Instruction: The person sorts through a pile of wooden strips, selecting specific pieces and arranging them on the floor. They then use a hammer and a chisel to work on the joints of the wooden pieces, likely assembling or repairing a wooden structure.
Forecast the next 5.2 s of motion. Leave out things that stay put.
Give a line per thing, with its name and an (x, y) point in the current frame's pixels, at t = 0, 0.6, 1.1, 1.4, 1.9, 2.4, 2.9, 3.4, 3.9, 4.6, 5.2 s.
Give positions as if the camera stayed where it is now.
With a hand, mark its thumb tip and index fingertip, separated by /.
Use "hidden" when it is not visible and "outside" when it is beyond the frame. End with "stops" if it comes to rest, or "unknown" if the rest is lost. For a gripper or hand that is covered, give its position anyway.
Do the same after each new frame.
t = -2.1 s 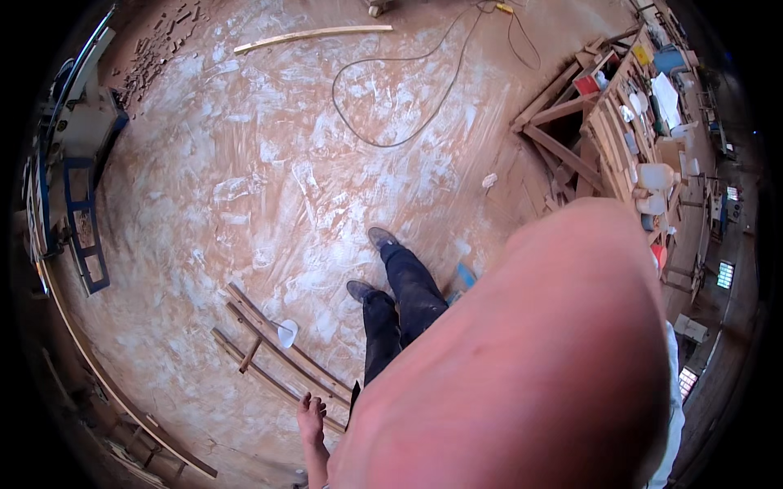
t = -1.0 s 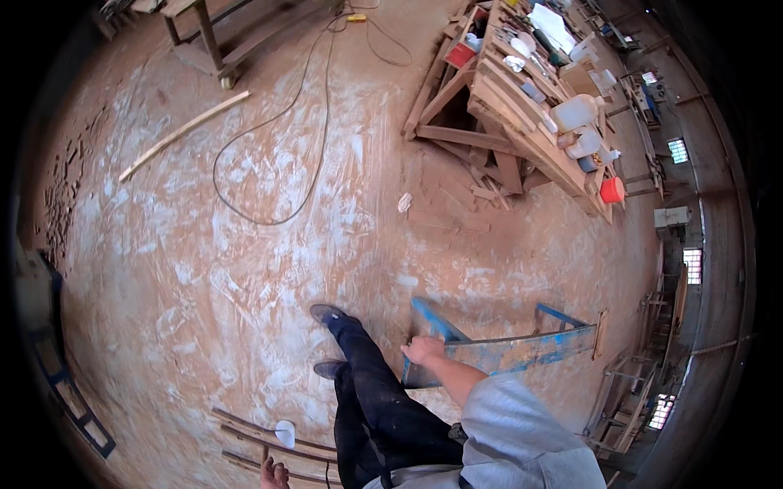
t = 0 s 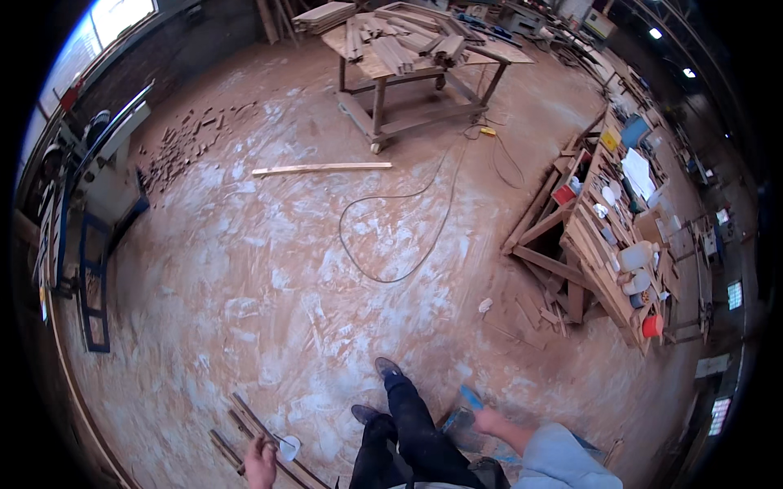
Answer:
claw hammer with dark handle: hidden hidden (497, 34) (497, 34) (497, 34) (497, 34) (487, 45) (504, 40) (535, 50) (508, 48) (484, 27)
light curved wooden strip: hidden hidden hidden hidden hidden hidden hidden hidden hidden (439, 47) (457, 41)
light curved wooden strip: hidden hidden hidden hidden hidden hidden hidden hidden hidden (437, 47) (455, 42)
right hand: (474, 426)/(477, 421) (451, 388)/(453, 383) (500, 322)/(499, 322) (512, 238)/(509, 242) (474, 95)/(472, 99) (509, 50)/(509, 51) (509, 54)/(509, 52) (513, 50)/(519, 52) (525, 42)/(530, 46) (504, 56)/(502, 57) (479, 35)/(474, 34)

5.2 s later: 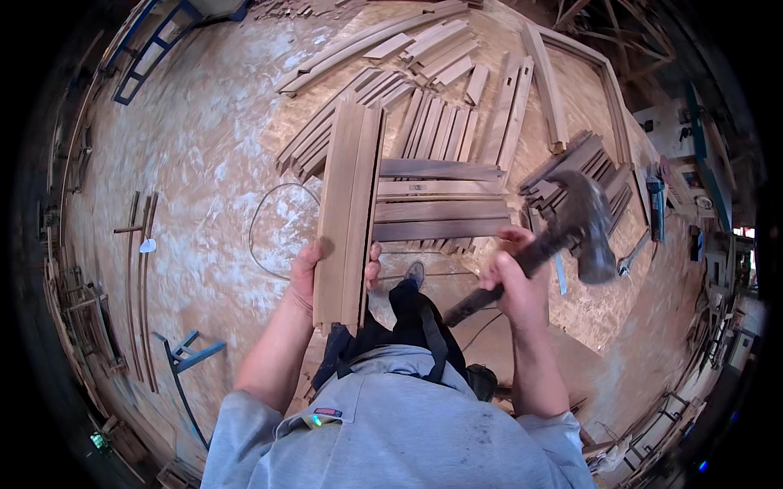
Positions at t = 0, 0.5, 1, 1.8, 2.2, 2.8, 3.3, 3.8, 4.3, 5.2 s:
claw hammer with dark handle: (529, 259) (471, 258) (513, 279) (536, 306) (530, 309) (527, 309) (526, 310) (539, 330) (548, 370) (550, 385)
light curved wooden strip: (362, 215) (440, 247) (488, 276) (516, 306) (512, 308) (512, 307) (509, 311) (522, 326) (536, 363) (534, 380)
light curved wooden strip: (339, 214) (422, 235) (471, 253) (504, 289) (501, 292) (500, 291) (497, 293) (513, 308) (533, 346) (532, 363)
light wooden strip with dark mark: (422, 188) (422, 188) (422, 188) (438, 188) (435, 187) (434, 192) (428, 179) (418, 140) (446, 121) (450, 120)
left hand: (314, 244)/(370, 224) (405, 284)/(426, 253) (463, 288)/(464, 265) (383, 196)/(380, 178) (384, 198)/(374, 184) (376, 203)/(378, 182) (369, 204)/(363, 181) (368, 180)/(358, 162) (402, 146)/(398, 119) (528, 254)/(540, 249)
right hand: (496, 254)/(501, 236) (452, 248)/(452, 231) (512, 271)/(493, 252) (548, 296)/(527, 266) (544, 298)/(524, 270) (544, 294)/(523, 268) (542, 295)/(521, 270) (556, 317)/(540, 289) (567, 361)/(559, 334) (563, 382)/(557, 353)

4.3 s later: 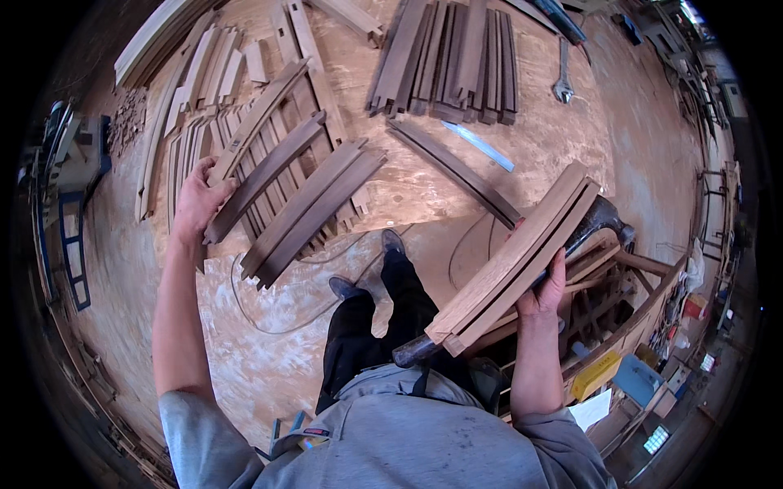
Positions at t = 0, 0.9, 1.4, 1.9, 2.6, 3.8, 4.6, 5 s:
claw hammer with dark handle: (541, 278) (552, 294) (555, 300) (560, 289) (557, 279) (551, 264) (542, 268) (540, 268)
light curved wooden strip: (529, 271) (540, 288) (547, 291) (549, 286) (542, 276) (540, 258) (531, 260) (530, 260)
light curved wooden strip: (511, 256) (525, 272) (533, 277) (536, 271) (527, 260) (524, 243) (514, 245) (512, 245)
dark brown wooden strip: (455, 171) (461, 174) (460, 181) (468, 169) (471, 183) (441, 170) stops
left hand: (232, 180)/(219, 160) (429, 165)/(440, 150) (431, 176)/(443, 162) (447, 175)/(454, 161) (458, 209)/(452, 204) (232, 157)/(218, 139) (223, 176)/(214, 158) (221, 170)/(213, 152)
right hand: (563, 246)/(533, 220) (576, 270)/(549, 240) (577, 276)/(554, 250) (582, 268)/(560, 239) (573, 262)/(546, 234) (572, 238)/(543, 212) (561, 235)/(533, 213) (558, 235)/(531, 212)

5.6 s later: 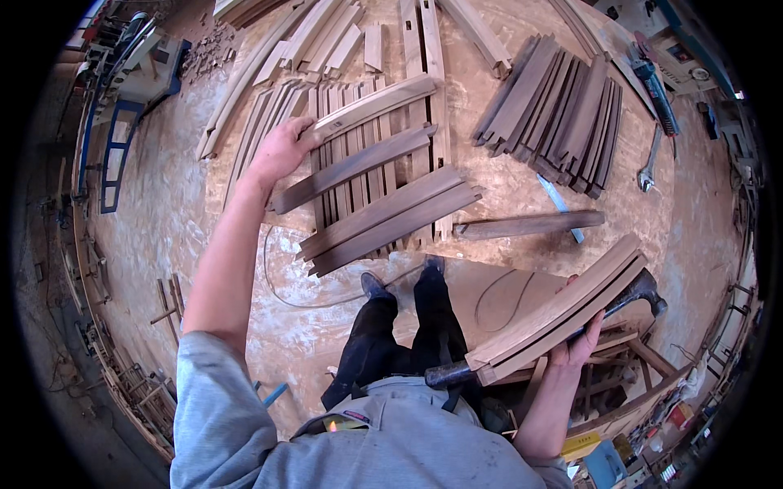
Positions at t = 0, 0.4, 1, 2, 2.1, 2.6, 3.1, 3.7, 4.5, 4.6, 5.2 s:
claw hammer with dark handle: (575, 335) (574, 330) (568, 331) (541, 327) (540, 325) (532, 308) (512, 305) (479, 319) (472, 291) (478, 296) (535, 278)
light curved wooden strip: (569, 324) (567, 319) (557, 321) (541, 307) (540, 305) (526, 291) (512, 280) (493, 273) (457, 268) (464, 267) (536, 246)
light curved wooden strip: (558, 306) (555, 301) (546, 303) (527, 288) (525, 286) (514, 269) (500, 258) (475, 265) (429, 240) (414, 236) (302, 236)
dark brown wooden strip: (352, 166) (364, 159) (355, 180) (380, 152) (378, 158) (376, 158) (368, 172) stops
left hand: (318, 137)/(314, 123) (325, 165)/(321, 145) (323, 184)/(330, 193) (336, 199)/(329, 171) (333, 202)/(326, 174) (334, 189)/(329, 164) (475, 302)/(474, 285) (456, 333)/(469, 310) (420, 329)/(421, 289) (402, 325)/(399, 268) (311, 290)/(310, 243)
right hand: (603, 309)/(586, 279) (602, 305)/(583, 273) (594, 308)/(576, 274) (570, 295)/(552, 270) (568, 293)/(549, 269) (556, 274)/(539, 257) (535, 268)/(521, 244) (507, 251)/(498, 239) (474, 254)/(461, 233) (493, 250)/(477, 229) (582, 225)/(560, 213)

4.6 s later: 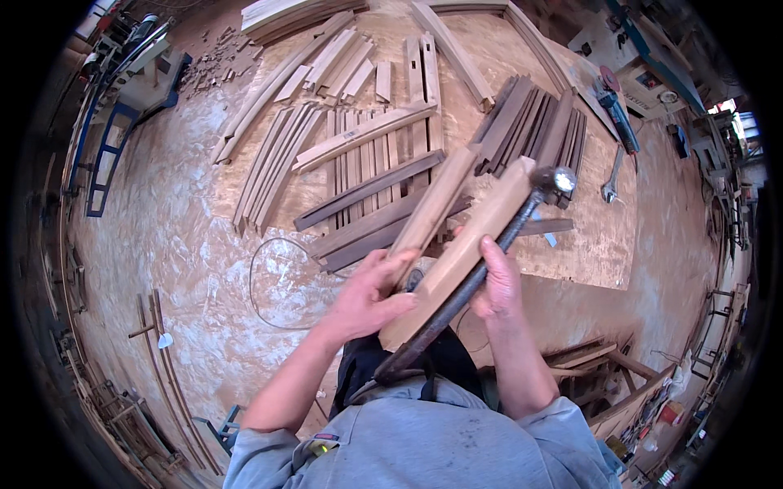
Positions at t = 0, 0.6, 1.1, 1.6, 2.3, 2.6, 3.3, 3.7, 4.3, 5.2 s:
claw hammer with dark handle: (475, 276) (517, 275) (501, 232) (502, 262) (511, 295) (511, 299) (518, 313) (522, 316) (518, 311) (512, 310)
light curved wooden strip: (462, 253) (516, 247) (492, 203) (493, 236) (511, 269) (512, 273) (521, 287) (526, 293) (518, 287) (513, 285)
light curved wooden strip: (423, 227) (337, 222) (261, 246) (258, 266) (308, 214) (328, 199) (373, 154) (374, 144) (384, 146) (368, 150)
left hand: (414, 302)/(409, 256) (335, 271)/(331, 236) (270, 303)/(262, 262) (245, 307)/(250, 275) (292, 253)/(310, 224) (313, 238)/(313, 203) (332, 187)/(341, 157) (342, 173)/(352, 147) (345, 175)/(342, 152) (316, 180)/(309, 160)
right hand: (486, 236)/(471, 224) (554, 224)/(535, 219) (520, 173)/(501, 173) (524, 207)/(507, 202) (547, 251)/(534, 243) (550, 258)/(538, 248) (557, 273)/(545, 265) (560, 278)/(545, 270) (554, 270)/(541, 262) (547, 270)/(536, 263)

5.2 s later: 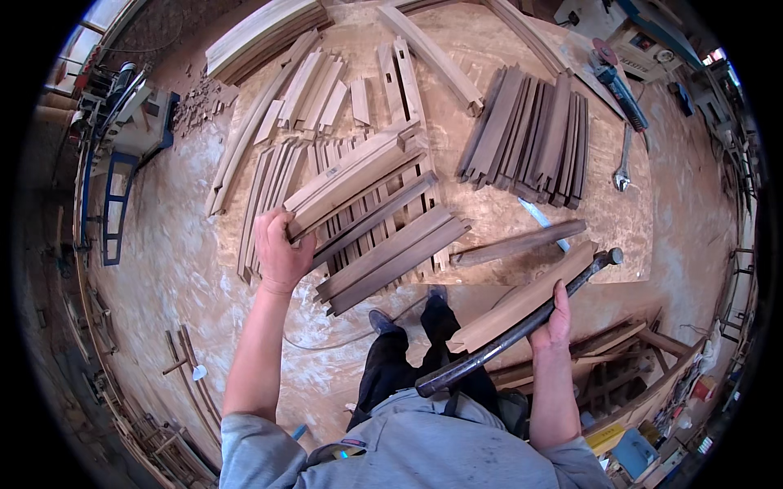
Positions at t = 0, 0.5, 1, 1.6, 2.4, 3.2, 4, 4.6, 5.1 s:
claw hammer with dark handle: (526, 328) (527, 324) (527, 329) (528, 329) (495, 312) (502, 320) (493, 320) (448, 317) (440, 322)
light curved wooden strip: (526, 301) (525, 298) (525, 303) (527, 303) (499, 280) (492, 297) (484, 292) (433, 297) (429, 303)
light curved wooden strip: (352, 187) (356, 191) (365, 173) (367, 172) (355, 177) stops
dark brown wooden strip: (371, 220) (371, 220) (371, 220) (371, 220) (371, 220) (373, 214) (337, 246) (369, 290) (389, 290)
left hand: (305, 228)/(291, 213) (306, 233)/(298, 217) (329, 214)/(324, 190) (335, 208)/(325, 166) (455, 323)/(445, 287) (344, 249)/(335, 226) (316, 267)/(335, 273) (363, 319)/(373, 307) (381, 311)/(387, 299)
right hand: (560, 282)/(548, 274) (560, 279)/(548, 271) (563, 283)/(549, 275) (562, 283)/(549, 276) (526, 266)/(509, 258) (525, 278)/(514, 270) (514, 272)/(503, 266) (450, 280)/(443, 271) (438, 290)/(434, 284)

